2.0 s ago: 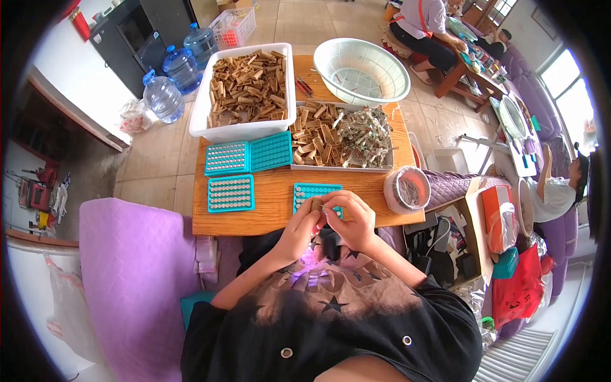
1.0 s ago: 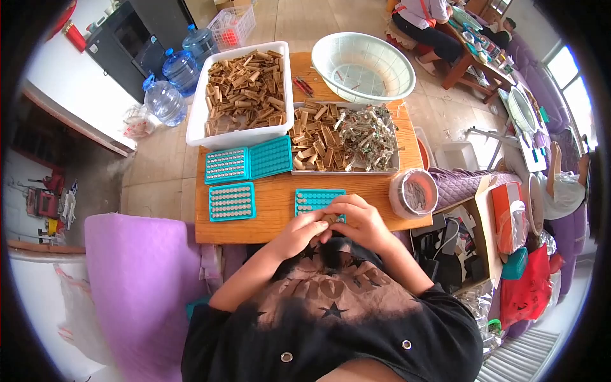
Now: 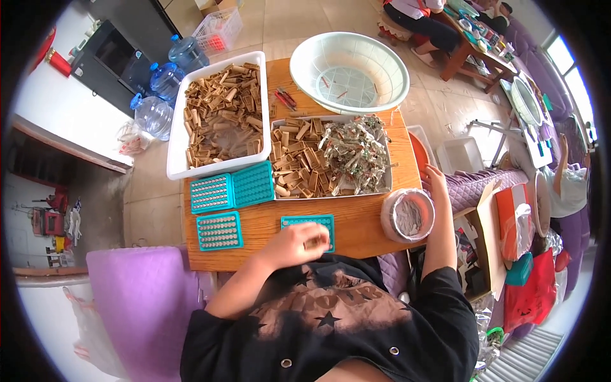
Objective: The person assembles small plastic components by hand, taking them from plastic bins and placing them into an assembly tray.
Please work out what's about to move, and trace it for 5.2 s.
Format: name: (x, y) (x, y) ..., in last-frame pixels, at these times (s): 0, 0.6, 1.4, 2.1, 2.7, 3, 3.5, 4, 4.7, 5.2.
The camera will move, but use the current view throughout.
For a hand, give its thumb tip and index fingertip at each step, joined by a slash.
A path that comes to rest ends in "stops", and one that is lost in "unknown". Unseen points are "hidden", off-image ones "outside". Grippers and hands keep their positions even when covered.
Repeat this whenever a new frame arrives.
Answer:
brown plastic housing half: (313, 243) (307, 266) (297, 249) (301, 247) (304, 250) (301, 247) (286, 230) (294, 251) (283, 257) (288, 258)
small wired LED strip: hidden hidden (335, 157) (343, 140) (350, 127) (350, 153) (305, 268) (299, 259) (303, 260) (301, 253)
left hand: (325, 248)/(324, 241) (319, 271)/(320, 273) (300, 234)/(310, 241) (305, 231)/(311, 239) (309, 235)/(316, 242) (304, 230)/(313, 238) (286, 236)/(300, 238) (296, 248)/(306, 259) (299, 252)/(299, 242) (299, 253)/(293, 250)
right hand: (429, 165)/(427, 162) (350, 165)/(352, 162) (344, 165)/(341, 158) (348, 167)/(349, 157) (345, 133)/(347, 128) (356, 145)/(350, 140) (316, 259)/(312, 258) (306, 252)/(303, 245) (307, 252)/(311, 243) (307, 252)/(309, 251)

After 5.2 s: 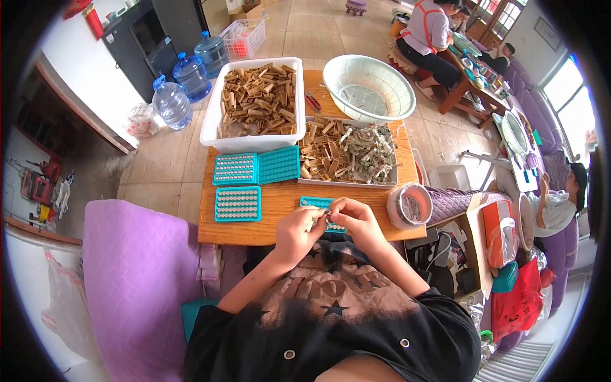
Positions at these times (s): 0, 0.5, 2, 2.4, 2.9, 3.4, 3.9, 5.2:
brown plastic housing half: (314, 222) (308, 220) (308, 214) (306, 210) (317, 216) (315, 215) (312, 215) (300, 218)
small wired LED strip: (327, 218) (330, 215) (325, 214) (334, 238) (323, 227) (331, 230) (319, 225) (312, 238)
left hand: (324, 219)/(321, 213) (328, 217)/(329, 212) (320, 211)/(321, 210) (308, 214)/(316, 203) (319, 223)/(323, 200) (315, 221)/(317, 202) (301, 212)/(306, 206) (292, 212)/(294, 208)

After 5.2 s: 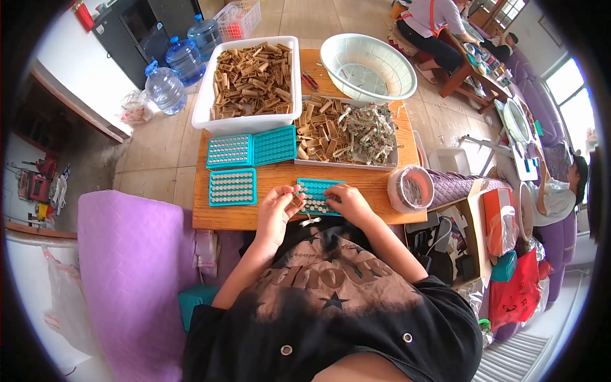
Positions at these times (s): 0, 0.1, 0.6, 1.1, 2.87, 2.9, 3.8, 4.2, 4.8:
brown plastic housing half: (297, 201) (296, 200) (304, 201) (310, 203) (309, 201) (310, 201) (303, 197) stops
brown plastic housing cover: hidden hidden hidden hidden hidden hidden hidden (328, 142) (317, 176)
left hand: (288, 195)/(290, 191) (286, 193)/(291, 189) (296, 197)/(298, 187) (304, 199)/(307, 189) (313, 207)/(314, 190) (313, 208)/(314, 190) (298, 203)/(300, 189) (290, 200)/(291, 188) (293, 201)/(293, 188)
right hand: (330, 202)/(328, 195) (327, 204)/(326, 197) (323, 198)/(324, 192) (318, 198)/(316, 188) (315, 201)/(320, 191) (315, 201)/(320, 190) (306, 197)/(299, 191) (336, 151)/(329, 145) (318, 177)/(321, 172)

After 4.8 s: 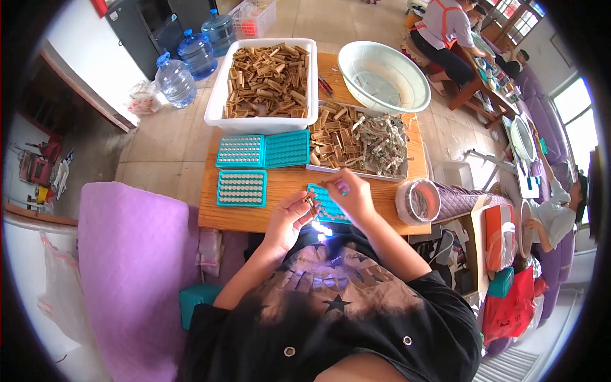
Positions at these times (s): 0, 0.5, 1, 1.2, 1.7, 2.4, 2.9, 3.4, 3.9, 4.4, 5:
brown plastic housing half: (311, 204) (316, 202) (318, 204) (317, 204) (319, 206) (321, 217) (324, 218) (321, 211) (331, 215) (334, 215) (300, 208)
small wired LED strip: (322, 228) (322, 227) (324, 226) (322, 226) (319, 232) (324, 239) (327, 238) (351, 217) (358, 197) (359, 195) (298, 246)
brown plastic housing cover: (328, 182) (321, 200) (321, 202) (319, 202) (319, 204) (322, 216) (325, 218) (322, 209) hidden hidden (300, 206)
left hand: (303, 206)/(304, 193) (309, 208)/(308, 193) (311, 210)/(310, 195) (312, 212)/(311, 195) (321, 212)/(322, 195) (327, 222)/(327, 205) (326, 222)/(324, 204) (326, 216)/(326, 204) (339, 224)/(340, 210) (340, 223)/(341, 210) (308, 208)/(311, 213)
right hand: (330, 184)/(333, 179) (321, 212)/(325, 198) (319, 216)/(325, 200) (318, 216)/(324, 201) (318, 222)/(319, 207) (322, 227)/(317, 198) (319, 223)/(317, 202) (336, 223)/(333, 207) (334, 220)/(329, 203) (336, 218)/(332, 201) (409, 198)/(407, 194)

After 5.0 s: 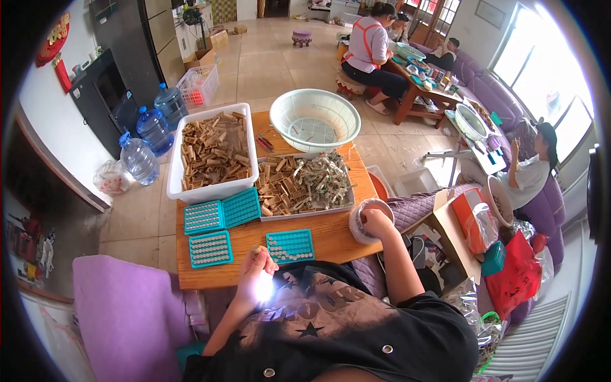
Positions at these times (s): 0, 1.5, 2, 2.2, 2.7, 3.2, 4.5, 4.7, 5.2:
brown plastic housing half: (258, 255) (291, 252) (289, 253) (289, 254) (288, 253) (286, 254) (291, 260) (292, 264) (288, 256)
small wired LED strip: (264, 287) (286, 290) (286, 292) (286, 292) (288, 291) (284, 292) (282, 297) (287, 294) (289, 295)
brown plastic housing cover: (258, 253) (291, 250) (289, 252) (288, 252) (287, 252) (286, 253) (291, 259) (293, 262) (288, 255)
left hand: (264, 253)/(269, 257) (293, 256)/(304, 252) (294, 258)/(298, 261) (293, 258)/(297, 262) (294, 259)/(296, 262) (290, 259)/(297, 257) (283, 256)/(297, 267) (282, 256)/(298, 264) (285, 259)/(299, 261)
right hand: (366, 221)/(363, 218) (305, 253)/(307, 248) (301, 255)/(303, 251) (301, 256)/(303, 251) (298, 256)/(300, 250) (308, 249)/(307, 244) (367, 211)/(368, 207) (318, 251)/(319, 243) (300, 257)/(299, 251)

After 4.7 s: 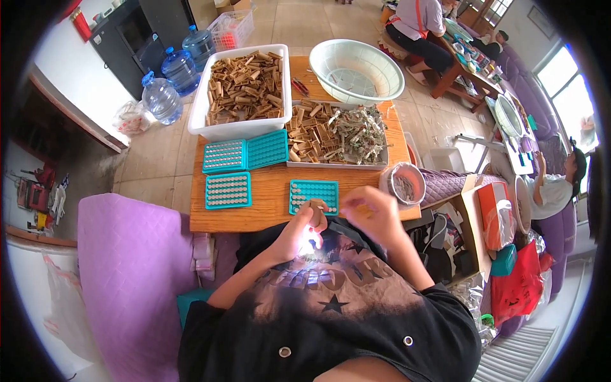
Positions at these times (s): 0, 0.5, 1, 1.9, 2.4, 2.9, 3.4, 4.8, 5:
brown plastic housing half: (317, 216) (314, 207) (314, 207) (417, 175) hidden hidden hidden hidden hidden
brown plastic housing cover: (318, 214) (314, 205) (314, 205) (417, 175) hidden hidden hidden hidden hidden
brown plastic housing half: hidden hidden hidden hidden (310, 181) (290, 215) (294, 181) (289, 195) (296, 191)
small wired LED strip: hidden hidden hidden hidden hidden hidden (358, 142) (324, 207) (321, 221)
left hand: (308, 206)/(323, 217) (311, 209)/(324, 214) (313, 208)/(324, 213) (308, 161)/(310, 162) (312, 179)/(317, 181) (292, 207)/(300, 218) (304, 177)/(307, 168) (307, 205)/(308, 188) (298, 198)/(306, 183)
right hand: (347, 207)/(350, 197) (327, 209)/(328, 203) (326, 208)/(326, 203) (426, 171)/(424, 173) (409, 137)/(406, 133) (347, 122)/(348, 121) (339, 144)/(339, 144) (331, 210)/(332, 204) (322, 206)/(324, 202)

